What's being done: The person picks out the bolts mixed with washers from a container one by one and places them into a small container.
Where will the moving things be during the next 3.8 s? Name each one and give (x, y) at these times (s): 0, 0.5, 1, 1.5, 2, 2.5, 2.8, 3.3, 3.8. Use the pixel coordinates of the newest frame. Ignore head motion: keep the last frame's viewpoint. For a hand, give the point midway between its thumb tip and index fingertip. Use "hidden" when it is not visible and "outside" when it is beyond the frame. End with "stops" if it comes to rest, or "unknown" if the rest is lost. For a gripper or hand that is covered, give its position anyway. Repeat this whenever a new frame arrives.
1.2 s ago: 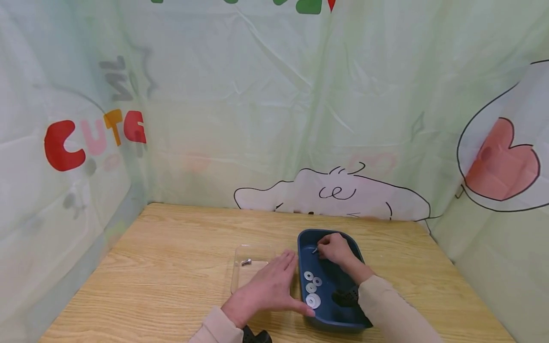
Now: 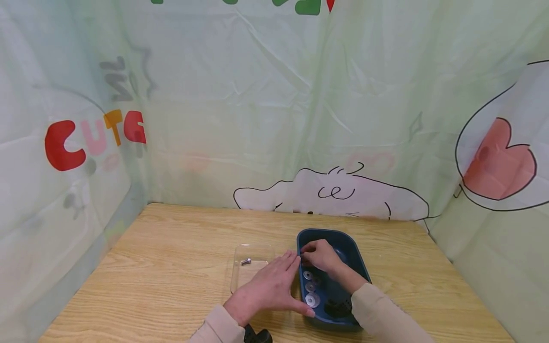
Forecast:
small silver bolt: (304, 254) (303, 255) (303, 256) (303, 250) (294, 248) (281, 253) (275, 255) (265, 261) (256, 263)
right hand: (314, 252) (314, 254) (314, 248) (315, 241) (305, 241) (292, 245) (285, 247) (275, 251) (268, 255)

